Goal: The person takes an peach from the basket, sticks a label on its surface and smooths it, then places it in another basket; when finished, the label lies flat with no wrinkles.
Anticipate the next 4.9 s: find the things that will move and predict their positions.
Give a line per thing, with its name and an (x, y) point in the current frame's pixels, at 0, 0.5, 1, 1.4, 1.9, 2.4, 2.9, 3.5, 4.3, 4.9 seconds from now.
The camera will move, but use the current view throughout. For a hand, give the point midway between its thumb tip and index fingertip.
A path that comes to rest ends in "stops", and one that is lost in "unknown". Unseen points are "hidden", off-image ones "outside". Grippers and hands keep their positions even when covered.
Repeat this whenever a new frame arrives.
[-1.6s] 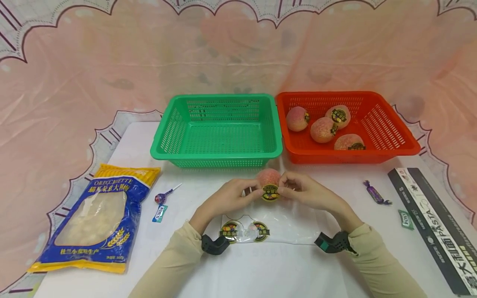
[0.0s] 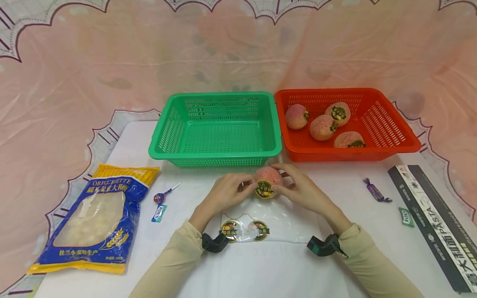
round black and gold label: (264, 189) (269, 192) (270, 194) stops
left hand: (250, 187) (252, 181) (262, 178) (264, 183) (265, 186) (261, 189) stops
right hand: (267, 177) (267, 180) (263, 183) (265, 186) (266, 188) (264, 190) (263, 190) (266, 190) (335, 156) (369, 144)

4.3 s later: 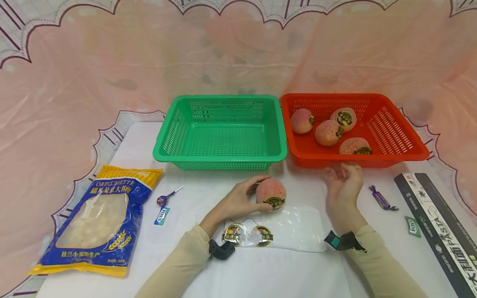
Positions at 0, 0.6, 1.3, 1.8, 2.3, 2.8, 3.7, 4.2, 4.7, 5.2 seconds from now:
pink peach: (271, 194) (271, 193) (274, 185) (281, 155) (291, 130) (297, 125) (314, 122) (314, 125) (311, 130) (308, 132)
round black and gold label: (274, 202) (274, 202) (278, 192) (284, 159) (298, 130) (305, 123) (325, 120) (324, 124) hidden hidden
left hand: (265, 192) (265, 192) (267, 182) (272, 151) (283, 125) (288, 117) (309, 116) (309, 121) (307, 130) (302, 133)
right hand: (341, 162) (376, 150) (378, 148) (378, 148) (376, 147) stops

